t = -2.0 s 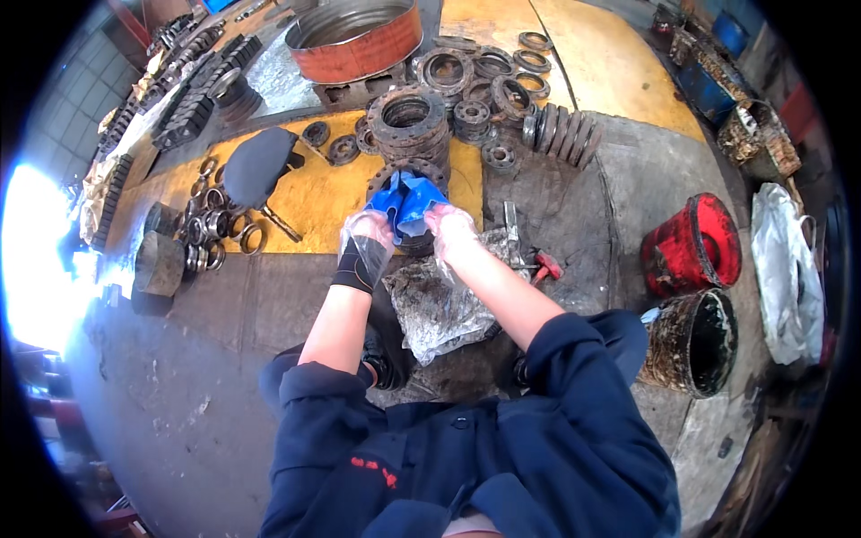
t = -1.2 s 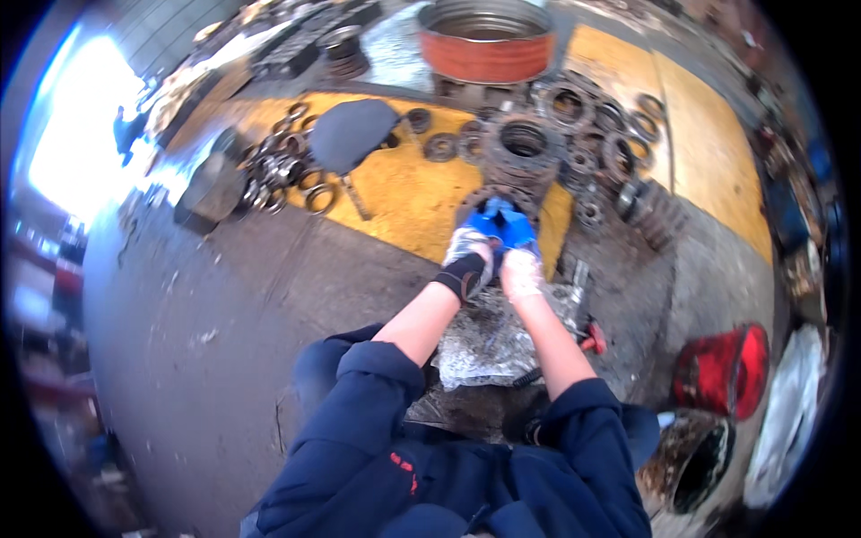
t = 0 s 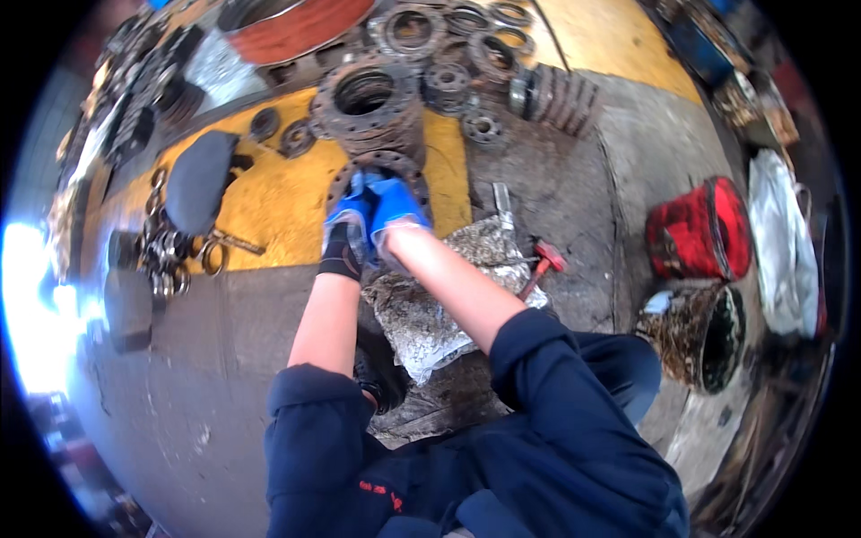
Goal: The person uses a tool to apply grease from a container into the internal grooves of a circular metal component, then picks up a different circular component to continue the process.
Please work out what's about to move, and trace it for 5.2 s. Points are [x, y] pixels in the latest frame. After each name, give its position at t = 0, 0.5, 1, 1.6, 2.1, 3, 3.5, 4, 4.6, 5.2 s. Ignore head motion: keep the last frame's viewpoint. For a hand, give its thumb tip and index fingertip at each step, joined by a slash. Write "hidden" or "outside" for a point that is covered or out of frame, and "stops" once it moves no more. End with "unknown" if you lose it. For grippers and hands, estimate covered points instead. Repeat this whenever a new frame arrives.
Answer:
rusty round bearing housing: [587, 106] [587, 106] [587, 106] [587, 106] [587, 106] [598, 108] [592, 116] [590, 137] [577, 170] [569, 210]
small metal bearing hub with holes: hidden hidden hidden hidden hidden hidden hidden [582, 135] [570, 172] [564, 209]
left hand: [376, 182]/[376, 179] [359, 169]/[378, 174] [364, 164]/[383, 163] [305, 177]/[325, 160] [430, 200]/[456, 187] [428, 220]/[435, 179] [427, 220]/[434, 182] [427, 215]/[435, 181] [431, 209]/[441, 179] [425, 204]/[437, 176]
right hand: [372, 176]/[362, 169] [369, 170]/[366, 161] [382, 162]/[370, 158] [369, 278]/[326, 248] [444, 259]/[426, 234] [595, 103]/[602, 120] [587, 106]/[598, 115] [573, 152]/[589, 155] [575, 169]/[591, 179] [591, 185]/[578, 188]

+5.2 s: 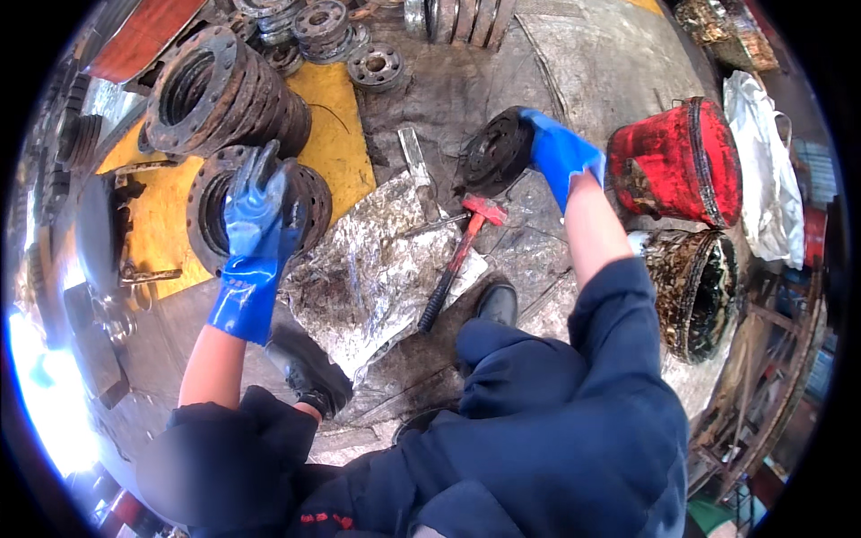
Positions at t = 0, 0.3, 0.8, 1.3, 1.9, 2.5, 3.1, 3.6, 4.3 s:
rusty round bearing housing: [498, 151] [485, 164] [480, 155] [449, 205] [425, 240] [422, 259] [402, 283] [393, 307] [380, 354]
small metal bearing hub with holes: [492, 149] [483, 158] [468, 173] [452, 189] [430, 220] [422, 233] hidden hidden hidden
left hand: [288, 198]/[290, 160] [291, 190]/[296, 156] [297, 193]/[296, 158] [297, 188]/[294, 155] [297, 185]/[295, 151] [376, 297]/[357, 267] [412, 215]/[384, 196] [383, 272]/[361, 237] [382, 317]/[353, 288]
right hand: [525, 113]/[508, 119] [507, 130]/[510, 129] [503, 114]/[499, 125] [449, 197]/[475, 197] [444, 241]/[442, 235] [411, 269]/[422, 250] [374, 293]/[392, 278] [409, 299]/[424, 287] [431, 296]/[441, 290]

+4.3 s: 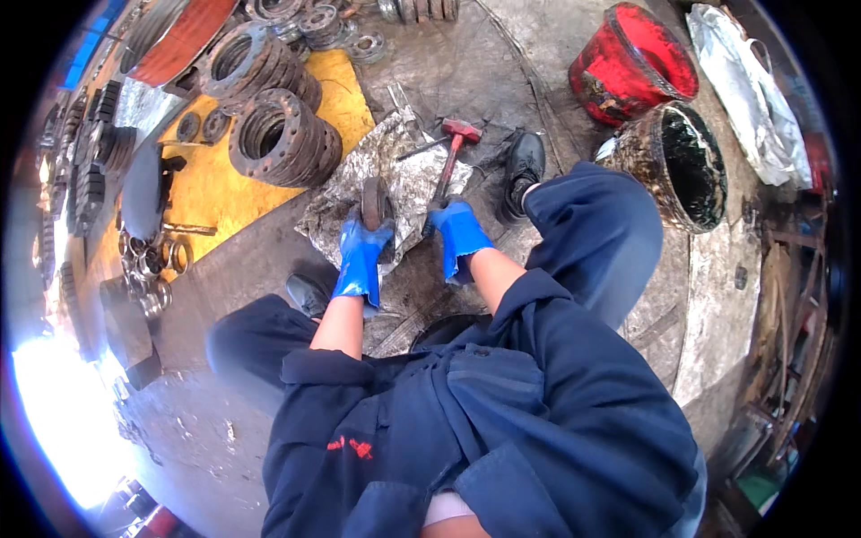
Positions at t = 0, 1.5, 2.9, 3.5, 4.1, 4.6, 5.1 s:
small metal bearing hub with holes: hidden [363, 211] [362, 211] [361, 211] [356, 214] [337, 231] [337, 231]
red hammer with black grip: [455, 149] [399, 207] [406, 155] [403, 148] [399, 175] [457, 172] [437, 171]
left hand: [387, 223]/[362, 203] [346, 200]/[337, 191] [337, 208]/[332, 201] [335, 208]/[331, 202] [337, 199]/[336, 195] [361, 191]/[354, 191] [414, 217]/[398, 194]
right hand: [431, 208]/[441, 207] [409, 239]/[426, 246] [401, 191]/[401, 198] [394, 191]/[400, 202] [403, 207]/[414, 217] [453, 193]/[470, 194] [371, 197]/[385, 201]

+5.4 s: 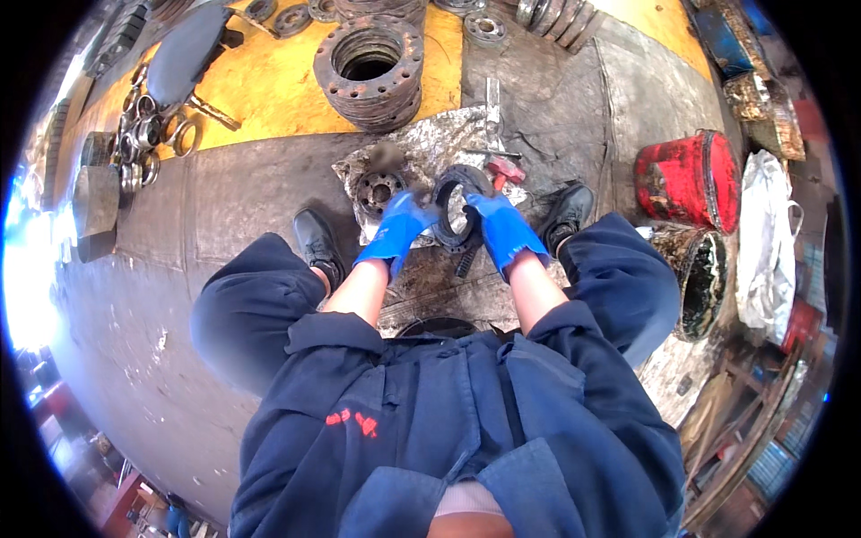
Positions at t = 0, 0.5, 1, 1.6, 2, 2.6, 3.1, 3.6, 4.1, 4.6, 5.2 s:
rusty round bearing housing: [459, 207] [445, 209] [442, 206] [427, 183] [433, 185] [441, 208] [441, 199] [397, 164] [387, 159] [388, 140] [390, 141]
small metal bearing hub with holes: [379, 192] [381, 191] [386, 188] [418, 75] hidden hidden hidden hidden hidden hidden hidden
left hand: [434, 212]/[421, 193] [389, 203]/[390, 183] [390, 208]/[385, 180] [417, 92]/[413, 63] unknown
right hand: [470, 192]/[464, 192] [436, 209]/[449, 206] [431, 207]/[453, 201] [425, 186]/[441, 174] [429, 187]/[444, 169] [451, 200]/[452, 205] [441, 169]/[434, 178] [419, 130]/[408, 140] [415, 131]/[399, 139] [402, 124]/[390, 130] [514, 152]/[516, 153]

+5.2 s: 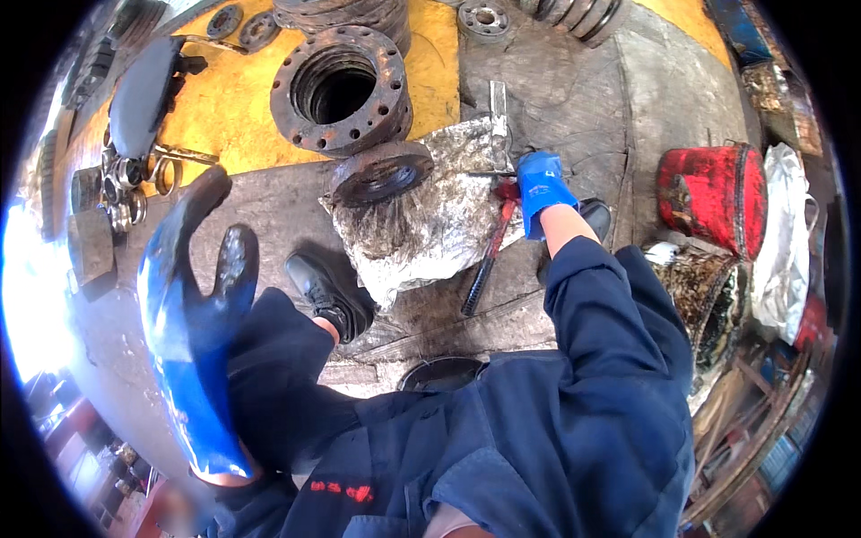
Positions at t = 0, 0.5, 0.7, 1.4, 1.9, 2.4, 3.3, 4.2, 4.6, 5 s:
red hammer with black grip: [506, 214] [506, 214] [506, 214] [506, 214] [502, 207] [509, 203] [421, 256] [498, 237] [505, 251] [505, 251]
flat metal scraper: [499, 118] [499, 118] [473, 163] [405, 222] [374, 192] [384, 197] [381, 196] [372, 202] [421, 225] [447, 224]
thin dark metal rod: [491, 174] [506, 167] hidden hidden hidden [409, 223] hidden [413, 242] hidden hidden
black seal ring: [386, 178] [386, 178] [386, 178] [386, 178] [386, 178] [386, 178] [386, 178] [386, 178] [386, 178] [407, 184]
left hand: [230, 233]/[214, 178] [258, 227]/[244, 179] [302, 237]/[283, 193] [375, 273]/[373, 253] [361, 225]/[365, 201] [386, 231]/[375, 209] [391, 224]/[390, 214] [384, 242]/[385, 233] [418, 262]/[414, 249] [410, 176]/[410, 164]
right hand: [525, 167]/[527, 166] [531, 168]/[528, 162] [522, 164]/[522, 161] [482, 217]/[463, 202] [477, 246]/[490, 244] [489, 238]/[496, 236] [422, 288]/[431, 290] [487, 259]/[510, 241] [439, 264]/[443, 246] [451, 245]/[465, 244]

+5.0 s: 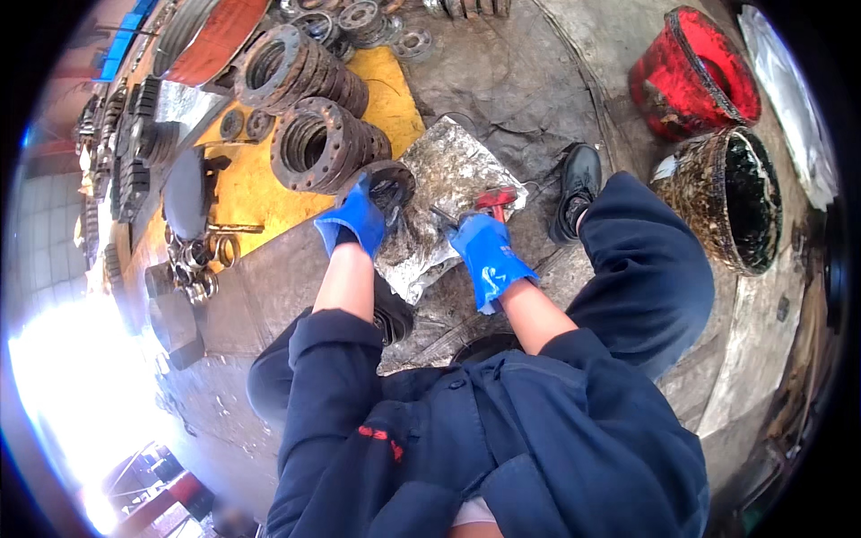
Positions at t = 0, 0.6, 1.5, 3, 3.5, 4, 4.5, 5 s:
rusty round bearing housing: [381, 190] [384, 203] [383, 239] [394, 237] [394, 235] stops
flat metal scraper: [444, 218] [432, 220] [415, 228] [402, 211] [441, 223] [438, 257] [426, 262] [731, 104]
black seal ring: [387, 194] [375, 198] [349, 208] stops
left hand: [378, 185]/[381, 177] [375, 198]/[370, 191] [371, 248]/[375, 237] [357, 226]/[363, 225] [359, 223]/[363, 219] [359, 225]/[367, 218] [364, 234]/[370, 226] [365, 230]/[377, 224]
right hand: [447, 232]/[464, 229] [444, 240]/[449, 238] [429, 242]/[417, 221] [437, 216]/[435, 211] [467, 224]/[467, 223] [461, 249]/[464, 261] [461, 245]/[457, 250] [787, 126]/[761, 96]

